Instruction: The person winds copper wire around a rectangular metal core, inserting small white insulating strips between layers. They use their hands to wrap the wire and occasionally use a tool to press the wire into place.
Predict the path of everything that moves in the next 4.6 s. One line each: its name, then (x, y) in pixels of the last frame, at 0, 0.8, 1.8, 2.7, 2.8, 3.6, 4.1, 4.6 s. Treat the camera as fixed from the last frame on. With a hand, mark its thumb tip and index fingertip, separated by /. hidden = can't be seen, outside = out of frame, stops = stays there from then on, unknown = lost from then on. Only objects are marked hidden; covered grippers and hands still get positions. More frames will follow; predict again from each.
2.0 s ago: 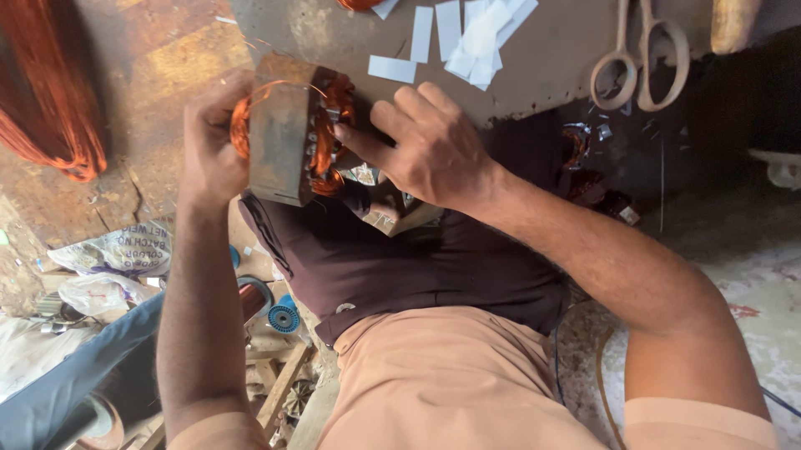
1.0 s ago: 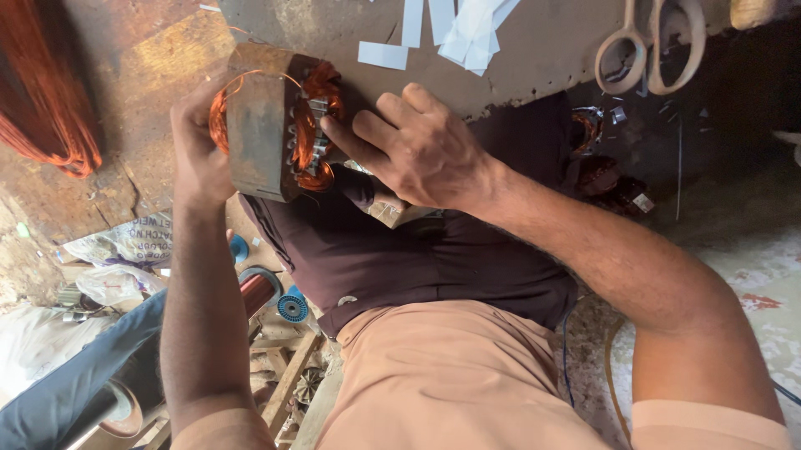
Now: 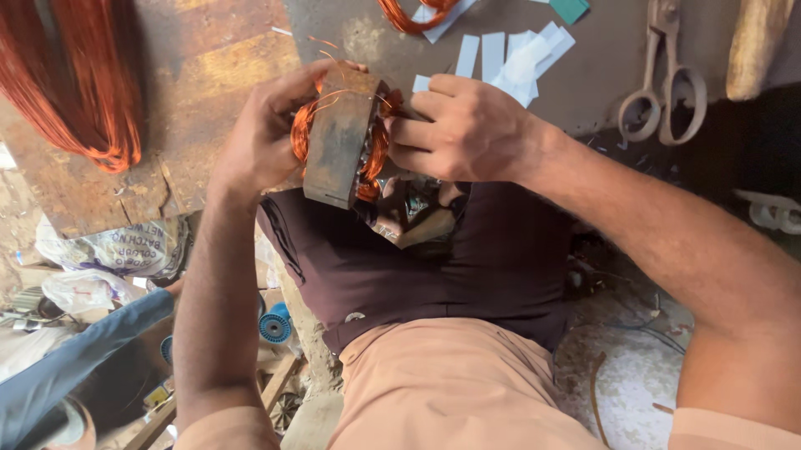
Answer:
metal stator core with copper windings: (342, 135) (344, 143) (342, 141) (336, 149) (336, 147) (337, 149) (352, 157) (354, 135)
left hand: (347, 130)/(346, 64) (316, 120)/(309, 91) (315, 120)/(333, 97) (325, 117)/(322, 84) (328, 118)/(323, 84) (326, 124)/(318, 81) (339, 147)/(339, 71) (351, 135)/(337, 5)
right hand: (409, 147)/(404, 143) (370, 125)/(391, 97) (388, 147)/(381, 129) (373, 114)/(370, 73) (371, 112)/(374, 70) (410, 129)/(407, 111) (368, 180)/(366, 158) (389, 140)/(377, 49)

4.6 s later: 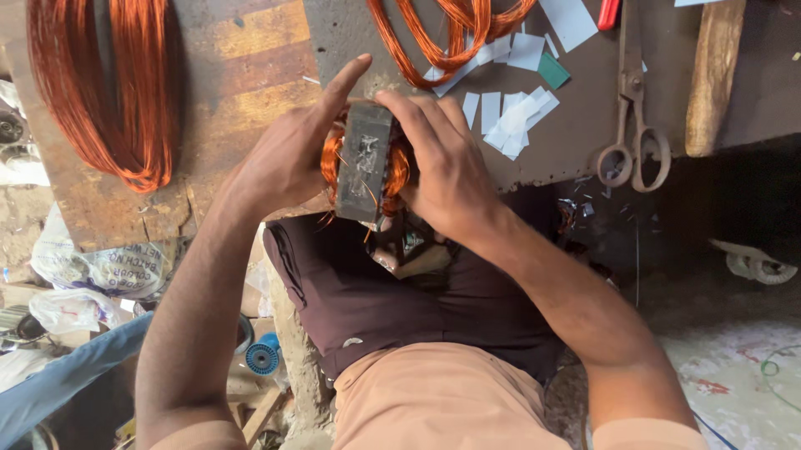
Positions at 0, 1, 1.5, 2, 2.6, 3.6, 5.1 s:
metal stator core with copper windings: (364, 162) (361, 168) (358, 167) (356, 169) (358, 170) (355, 169) (348, 172)
left hand: (360, 162)/(357, 53) (351, 147)/(351, 169) (354, 151)/(353, 168) (350, 156)/(354, 168) (353, 162)/(358, 168) (358, 158)/(364, 137) (338, 171)/(343, 159)
right hand: (395, 168)/(390, 92) (396, 184)/(402, 172) (385, 187)/(389, 176) (413, 202)/(411, 192) (426, 175)/(407, 156) (397, 172)/(391, 146) (395, 171)/(398, 161)

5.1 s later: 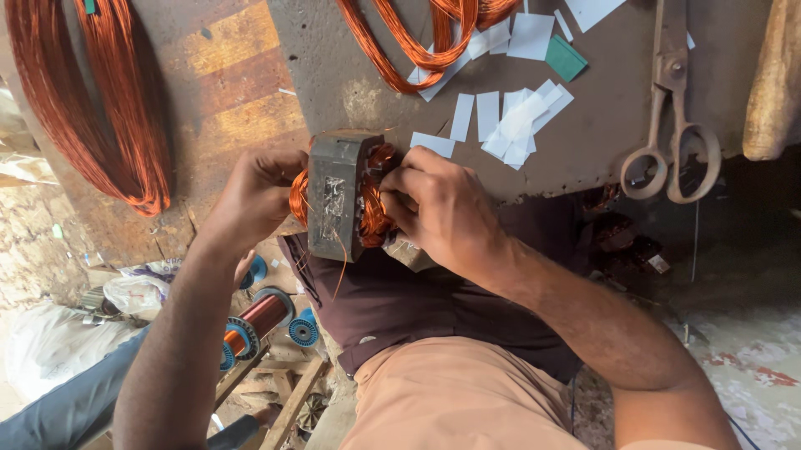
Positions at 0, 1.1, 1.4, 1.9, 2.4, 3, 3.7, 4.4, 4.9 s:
metal stator core with copper windings: (338, 196) (332, 185) (330, 185) (332, 189) (340, 191) (334, 186) (329, 185) (331, 184) (335, 179)
left hand: (330, 189)/(336, 175) (328, 162)/(318, 152) (326, 163)/(321, 148) (319, 157)/(323, 149) (323, 193)/(338, 162) (323, 178)/(324, 161) (326, 167)/(322, 144) (332, 167)/(329, 143) (331, 165)/(335, 142)
right hand: (386, 196)/(389, 184) (384, 234)/(379, 217) (391, 229)/(381, 213) (403, 223)/(392, 207) (384, 201)/(406, 192) (378, 213)/(386, 201) (376, 210)/(380, 202) (382, 239)/(375, 228) (379, 228)/(377, 218)

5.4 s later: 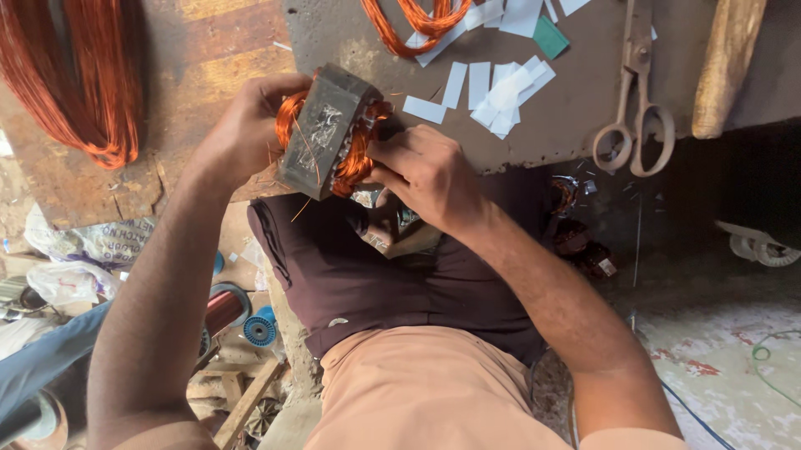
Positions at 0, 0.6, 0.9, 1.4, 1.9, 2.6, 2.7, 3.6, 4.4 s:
metal stator core with copper windings: (325, 131) (325, 131) (329, 126) (322, 134) (322, 134) (322, 134) (322, 134) (322, 134) (332, 150)
small white insulating strip: (479, 85) (479, 85) (442, 122) (438, 205) (425, 234) (399, 180) (386, 161) hidden hidden
small white insulating strip: (424, 109) (424, 109) (413, 117) (412, 129) stops
left hand: (328, 128)/(335, 89) (321, 134)/(325, 82) (308, 112)/(308, 87) (397, 246)/(390, 226) (413, 242)/(420, 218) (225, 228)/(233, 232) (188, 211)/(197, 215) (255, 110)/(260, 114) (324, 133)/(333, 105)
right hand: (376, 175)/(373, 149) (433, 147)/(434, 132) (426, 178)/(441, 136) (455, 197)/(456, 187) (432, 245)/(436, 228) (413, 199)/(419, 197) (390, 175)/(399, 171) (379, 162)/(385, 157) (382, 172)/(373, 161)

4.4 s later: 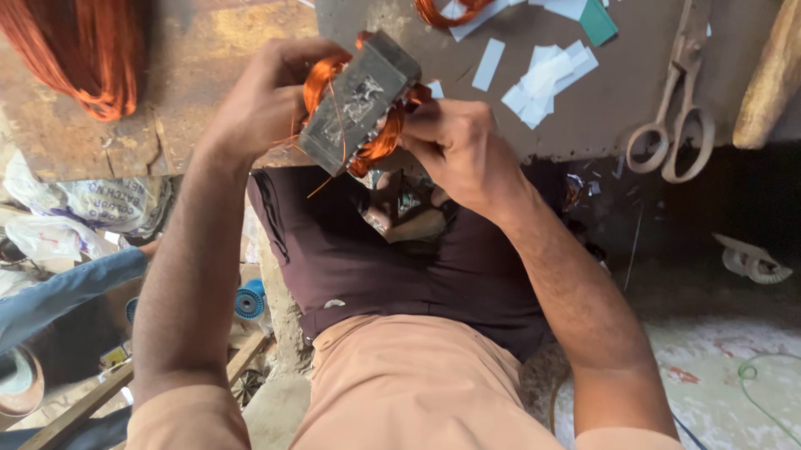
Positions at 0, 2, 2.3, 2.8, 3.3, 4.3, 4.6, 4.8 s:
metal stator core with copper windings: (360, 103) (371, 106) (357, 98) (347, 112) (315, 138) (349, 101) (357, 93) (357, 92)
left hand: (343, 91)/(355, 62) (401, 79)/(352, 33) (386, 100)/(379, 48) (402, 125)/(378, 75) (355, 182)/(348, 12) (406, 133)/(389, 40) (423, 122)/(398, 32) (425, 124)/(396, 27)
right hand: (402, 138)/(394, 125) (398, 156)/(391, 135) (371, 174)/(363, 153) (392, 170)/(377, 165) (412, 169)/(407, 117) (379, 162)/(358, 156) (355, 172)/(362, 144) (354, 154)/(350, 141)

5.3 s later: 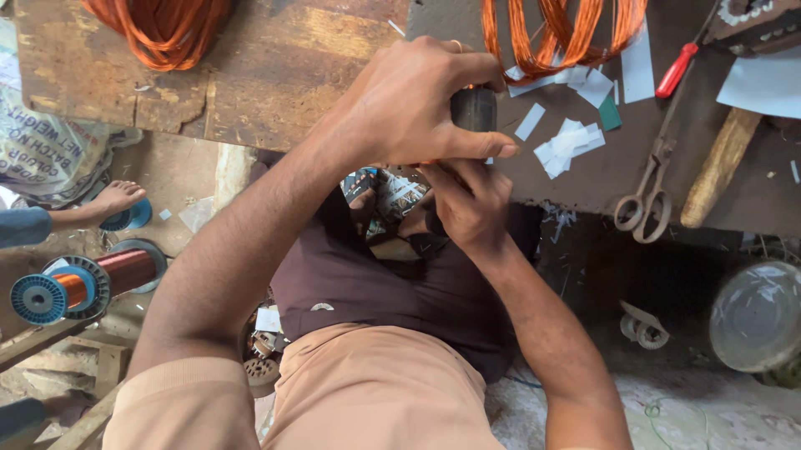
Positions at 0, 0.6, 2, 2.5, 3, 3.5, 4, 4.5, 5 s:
metal stator core with copper windings: (468, 115) (461, 106) (447, 130) (454, 119) (463, 125) (444, 186) (425, 134) (436, 117) (431, 122)
red-handled screwdriver: (678, 67) (678, 67) (678, 67) (678, 67) (678, 67) (678, 67) (672, 53) (719, 94) (457, 248)
left hand: (506, 151)/(487, 85) (514, 138)/(499, 75) (420, 187)/(420, 136) (424, 192)/(384, 97) (418, 104)/(439, 27) (375, 110)/(394, 100) (434, 149)/(415, 70) (449, 118)/(422, 32) (448, 122)/(419, 51)
right hand: (432, 169)/(422, 158) (406, 171)/(447, 134) (436, 189)/(455, 160) (461, 196)/(491, 155) (570, 111)/(548, 49) (557, 183)/(510, 122) (651, 66)/(672, 50) (698, 112)/(703, 99) (450, 238)/(453, 216)

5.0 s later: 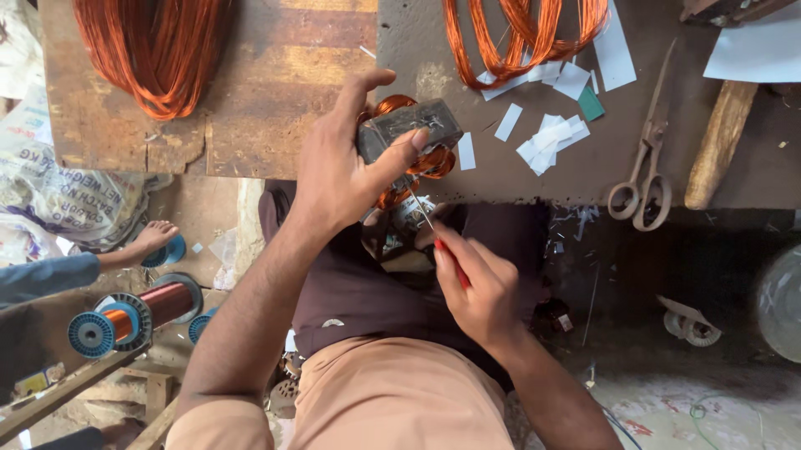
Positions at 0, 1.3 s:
left hand: (420, 139)/(388, 73) (438, 136)/(441, 102)
right hand: (442, 249)/(443, 227) (346, 261)/(393, 252)

